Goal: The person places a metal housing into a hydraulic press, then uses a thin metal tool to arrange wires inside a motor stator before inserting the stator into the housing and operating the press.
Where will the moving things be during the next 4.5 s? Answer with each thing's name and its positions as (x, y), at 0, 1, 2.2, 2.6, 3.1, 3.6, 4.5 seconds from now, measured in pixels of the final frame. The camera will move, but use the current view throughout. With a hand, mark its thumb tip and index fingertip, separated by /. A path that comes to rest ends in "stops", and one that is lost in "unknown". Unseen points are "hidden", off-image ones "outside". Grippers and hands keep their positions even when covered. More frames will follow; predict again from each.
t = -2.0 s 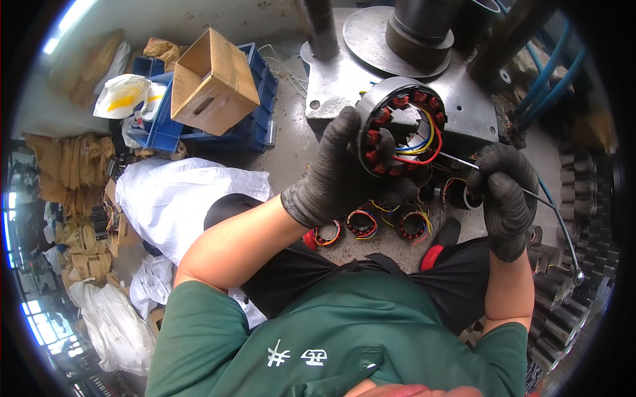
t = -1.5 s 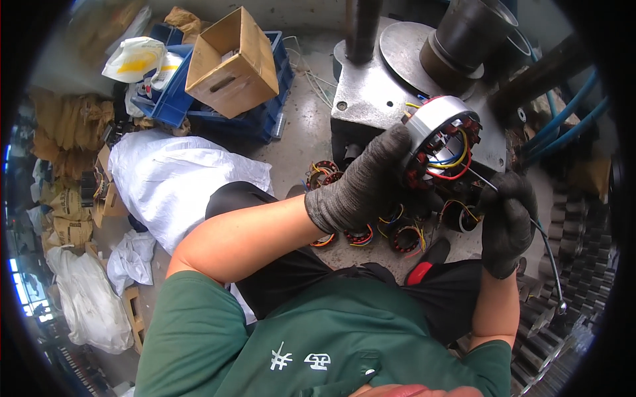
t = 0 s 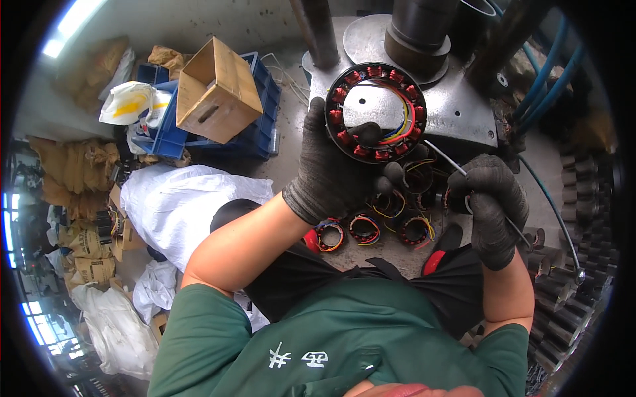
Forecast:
ring-shaped motor stator with colored wires: (376, 112) (386, 120) (394, 127) (414, 135) (422, 139) (417, 151) (429, 183)
thin metal rod tool: (467, 176) (457, 192) (501, 158) (503, 183) (485, 167) (486, 168) (471, 155)
left hand: (310, 97)/(394, 110) (302, 99)/(403, 126) (330, 102)/(405, 132) (403, 176)/(393, 143) (414, 171)/(425, 126) (416, 170)/(393, 100) (393, 201)/(421, 131)
right hand: (473, 197)/(463, 183) (446, 195)/(442, 187) (504, 163)/(495, 146) (475, 147)/(459, 134) (455, 154)/(448, 131) (457, 162)/(455, 130) (444, 161)/(427, 147)

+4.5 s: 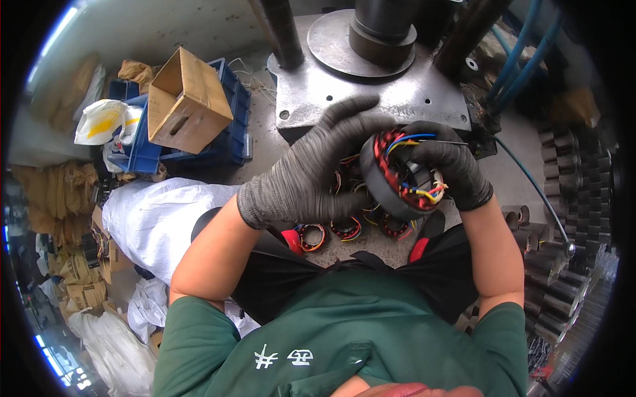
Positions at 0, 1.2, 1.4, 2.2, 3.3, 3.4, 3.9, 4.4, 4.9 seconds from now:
ring-shaped motor stator with colored wires: (401, 174) (333, 105) (335, 106) (345, 103) (343, 100) (344, 101) (366, 108) (342, 102) (342, 104)
thin metal rod tool: (442, 142) (415, 150) (416, 151) (400, 164) (413, 148) (411, 148) (406, 163) (409, 169) (405, 175)
left hand: (366, 196)/(386, 123) (324, 135)/(345, 122) (330, 147)/(349, 130) (355, 142)/(351, 110) (352, 141)/(359, 107) (354, 141)/(357, 109) (370, 151)/(342, 110) (342, 137)/(362, 108) (343, 138)/(365, 113)
right hand: (415, 151)/(397, 138) (437, 169)/(414, 151) (432, 163)/(410, 150) (400, 166)/(389, 154) (425, 167)/(414, 153) (423, 166)/(411, 152) (407, 169)/(395, 157) (419, 188)/(407, 172) (408, 182)/(395, 170)

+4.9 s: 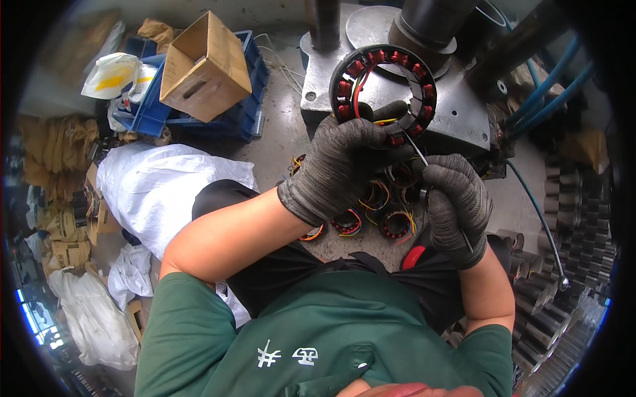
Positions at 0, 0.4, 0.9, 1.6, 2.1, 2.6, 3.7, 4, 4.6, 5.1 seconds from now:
ring-shaped motor stator with colored wires: (383, 96) (384, 92) (389, 98) (387, 95) (390, 103) (385, 97) (385, 101) (382, 98) (382, 99) (403, 111)
left hand: (380, 130)/(402, 110) (384, 137)/(397, 106) (403, 140)/(396, 97) (396, 135)/(392, 95) (393, 143)/(398, 110) (391, 136)/(400, 107) (384, 138)/(399, 109) (384, 139)/(398, 107) (377, 134)/(404, 105) (391, 148)/(380, 102)
right hand: (435, 188)/(427, 174) (429, 184)/(423, 173) (419, 185)/(414, 175) (426, 185)/(418, 173) unknown

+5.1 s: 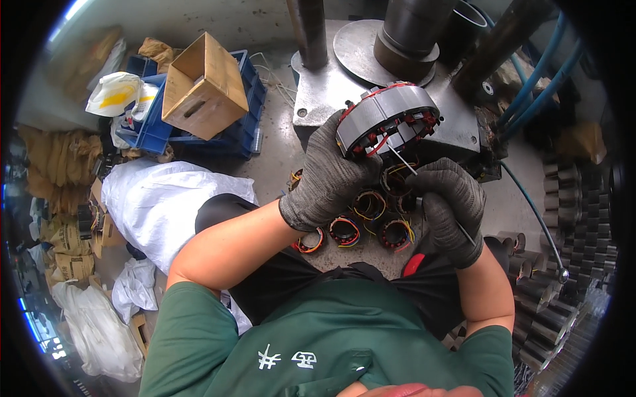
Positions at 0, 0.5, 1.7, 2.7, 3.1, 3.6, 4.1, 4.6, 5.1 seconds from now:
ring-shaped motor stator with colored wires: (388, 121) (392, 127) (416, 46) outside outside outside outside outside hidden
white woven sack with red print: (237, 313) (237, 313) (237, 313) (237, 313) (237, 313) (237, 313) (237, 313) (237, 313) (208, 321)
left hand: (377, 156)/(366, 113) (381, 166)/(370, 118) (402, 95)/(405, 70) outside outside outside (335, 39)/(338, 13) (230, 187)/(229, 183) (272, 266)/(274, 269)
right hand: (427, 197)/(420, 182) (428, 186)/(421, 176) (446, 128)/(458, 116) (436, 126)/(446, 117) (437, 127)/(448, 118) (440, 123)/(450, 114) (442, 151)/(444, 136) (446, 199)/(442, 183) (472, 207)/(469, 199)

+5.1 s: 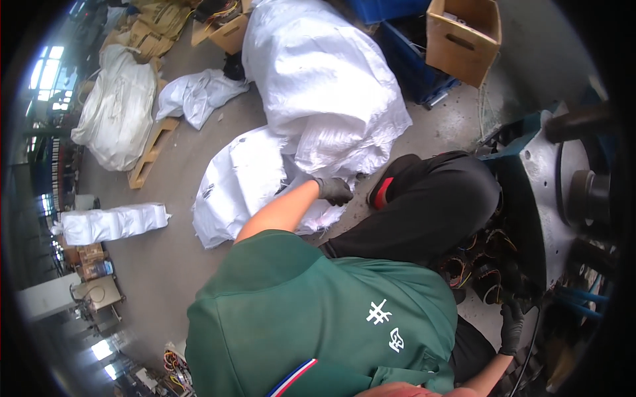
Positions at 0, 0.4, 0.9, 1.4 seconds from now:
white woven sack with red print: (260, 191) (257, 194) (259, 189) (251, 199)
left hand: (352, 195)/(348, 198) (260, 171)/(257, 174) (272, 174)/(265, 171) (294, 181)/(282, 163)
right hand: (503, 309)/(506, 301) (512, 298)/(515, 291) (505, 302)/(507, 295) (506, 290)/(509, 276)

